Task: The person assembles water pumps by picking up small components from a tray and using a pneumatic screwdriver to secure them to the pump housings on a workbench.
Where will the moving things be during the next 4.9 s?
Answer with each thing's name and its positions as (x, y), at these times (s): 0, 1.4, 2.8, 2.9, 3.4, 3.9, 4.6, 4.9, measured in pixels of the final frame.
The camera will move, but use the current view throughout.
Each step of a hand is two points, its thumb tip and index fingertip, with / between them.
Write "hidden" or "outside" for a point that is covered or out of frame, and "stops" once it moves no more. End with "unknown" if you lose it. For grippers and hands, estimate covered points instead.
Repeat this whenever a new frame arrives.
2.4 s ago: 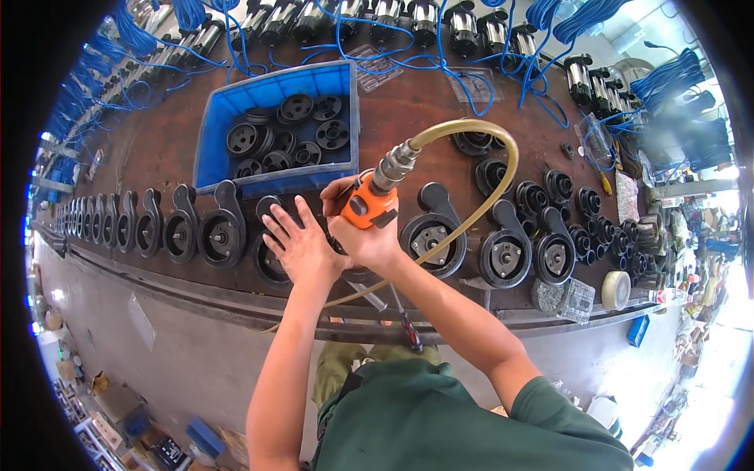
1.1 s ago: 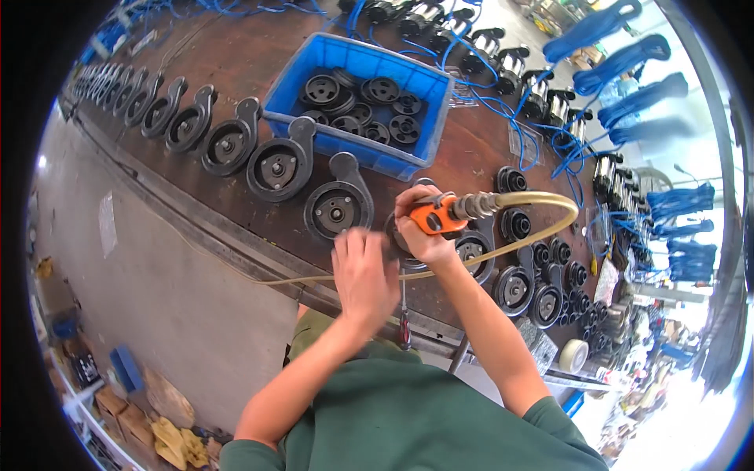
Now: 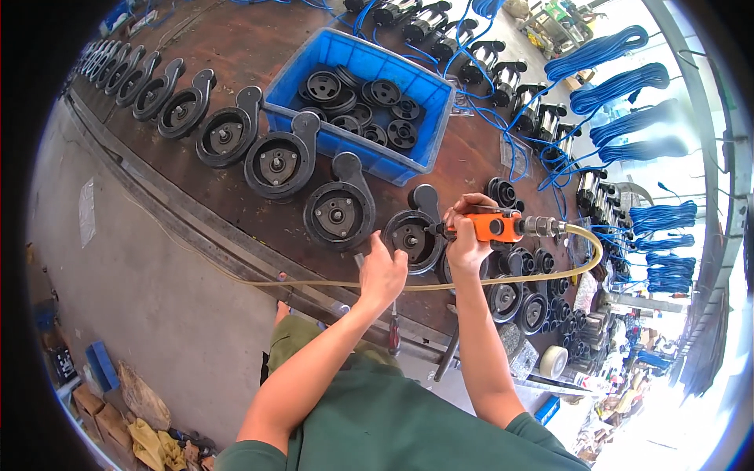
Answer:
orange pneumatic screwdriver with air hose: (492, 227) (483, 229) (517, 319) (518, 318) (518, 343) (519, 373) (502, 370) (502, 366)
left hand: (398, 250)/(380, 233) (398, 254)/(378, 236) (430, 251)/(435, 247) (433, 254)/(439, 250) (422, 251)/(424, 249) (413, 244)/(414, 237) unknown
right hand: (457, 214)/(468, 198) (448, 219)/(456, 205) (494, 304)/(509, 284) (493, 305)/(509, 284) (493, 326)/(513, 307) (500, 352)/(520, 335) (489, 347)/(507, 339) (490, 345)/(507, 337)

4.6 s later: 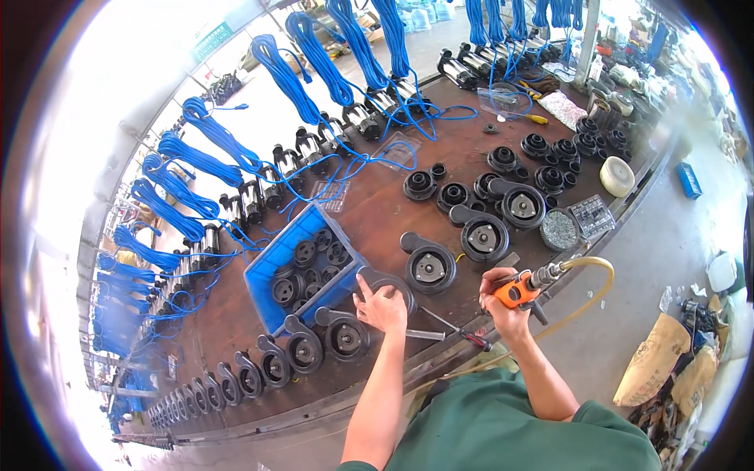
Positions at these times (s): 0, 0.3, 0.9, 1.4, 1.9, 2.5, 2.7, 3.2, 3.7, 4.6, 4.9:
orange pneumatic screwdriver with air hose: (517, 292) (513, 291) (514, 284) (521, 283) (512, 294) (542, 308) (523, 306) (517, 317) (475, 305) (436, 315) (432, 317)
right hand: (485, 295)/(487, 276) (483, 294)/(484, 276) (484, 292)/(484, 273) (495, 292)/(494, 270) (484, 305)/(482, 282) (520, 316)/(522, 297) (503, 315)/(504, 299) (494, 323)/(496, 307) (442, 316)/(447, 290) (412, 321)/(414, 300) (407, 323)/(411, 306)

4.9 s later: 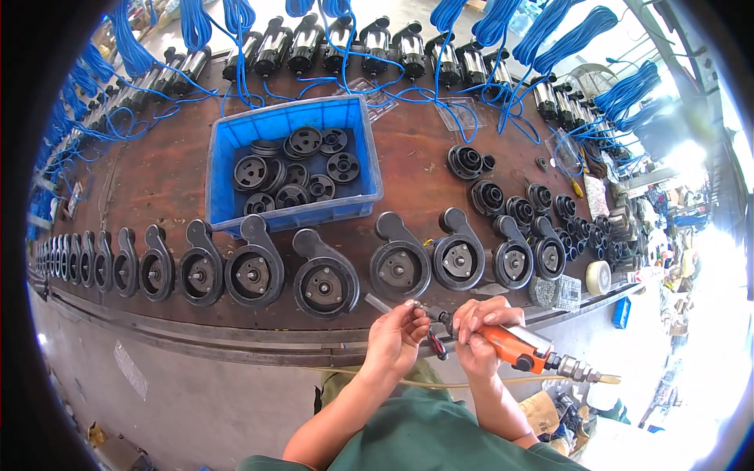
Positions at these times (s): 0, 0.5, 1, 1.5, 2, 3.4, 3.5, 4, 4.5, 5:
orange pneumatic screwdriver with air hose: (514, 346) (482, 315) (470, 272) (462, 281) (460, 276) (521, 248) (522, 247) (519, 230) (502, 223) (502, 217)
small metal screw: (416, 304) (414, 290) (411, 283) hidden hidden hidden hidden hidden hidden hidden
left hand: (406, 302)/(413, 304) (411, 290)/(414, 296) (401, 284)/(412, 285) (409, 315)/(396, 282) (404, 302)/(401, 282) (442, 276)/(438, 254) (441, 275)/(436, 258) stops
right hand: (470, 334)/(491, 321) (441, 302)/(453, 288) (434, 267)/(444, 247) (427, 275)/(435, 261) (424, 271)/(430, 253) (491, 245)/(498, 228) (491, 243)/(498, 226) (489, 228)/(493, 213) (473, 226)/(473, 213) (472, 223)/(479, 212)

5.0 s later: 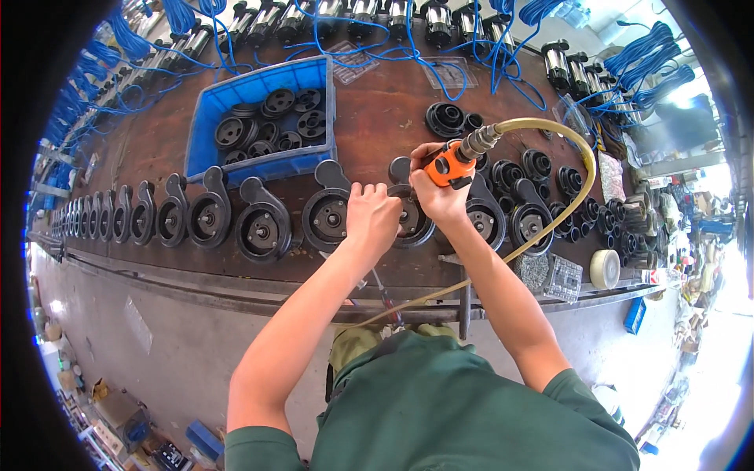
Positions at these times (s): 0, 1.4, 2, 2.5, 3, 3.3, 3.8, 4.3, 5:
orange pneumatic screwdriver with air hose: (450, 165) (441, 165) (466, 201) (453, 210) (469, 204) (474, 175) (471, 172) (468, 175) (443, 180)
left hand: (394, 228)/(387, 215) (394, 226)/(386, 210) (392, 221)/(389, 210) (392, 220)/(390, 211) (399, 217)/(400, 198) (410, 238)/(395, 237) (415, 228)/(405, 215) (414, 229)/(404, 213) (415, 229)/(400, 209)
right hand: (412, 170)/(420, 158) (411, 170)/(411, 157) (425, 203)/(429, 187) (415, 214)/(415, 200) (428, 204)/(429, 180) (435, 174)/(439, 153) (433, 174)/(433, 153) (430, 178)/(430, 158) (403, 189)/(399, 162)

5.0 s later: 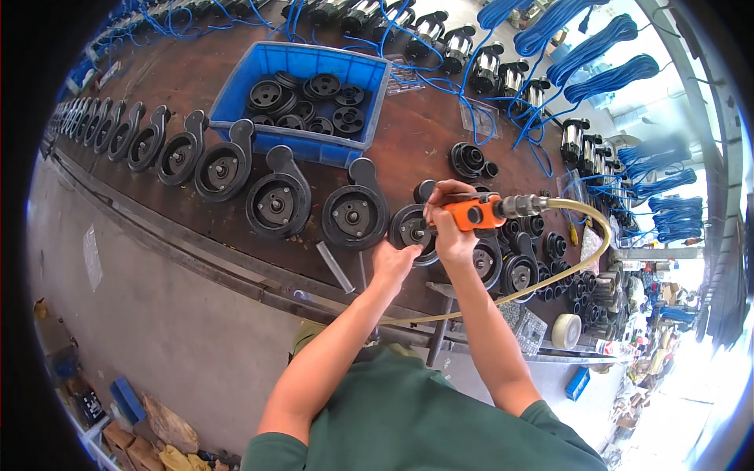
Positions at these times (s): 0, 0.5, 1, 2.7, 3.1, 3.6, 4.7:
orange pneumatic screwdriver with air hose: (475, 213) (470, 212) (453, 209) (531, 266) (539, 248) (538, 243) (531, 234)
left hand: (419, 250)/(408, 228) (420, 249)/(409, 229) (419, 244)/(407, 228) (457, 271)/(463, 248) (456, 270)/(456, 251) stops
right hand: (436, 209)/(441, 184) (433, 208)/(438, 187) (414, 208)/(419, 195) (510, 257)/(519, 245) (514, 237)/(524, 228) (514, 235)/(521, 226) (509, 232)/(512, 225)

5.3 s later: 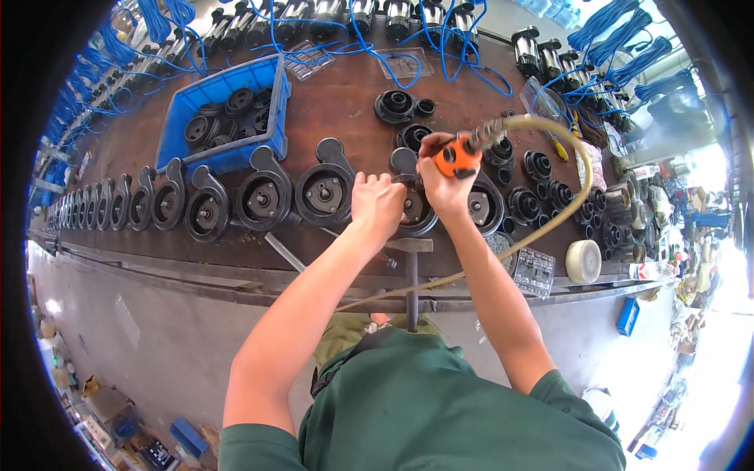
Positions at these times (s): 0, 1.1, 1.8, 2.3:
orange pneumatic screwdriver with air hose: (457, 157) (477, 195) (463, 199) (476, 168)
left hand: (398, 216)/(394, 201) (401, 216)/(395, 203) (403, 232)/(382, 221) (420, 219)/(406, 206)
right hand: (423, 158)/(424, 145) (438, 197)/(442, 179) (426, 203)/(428, 189) (438, 165)/(442, 148)

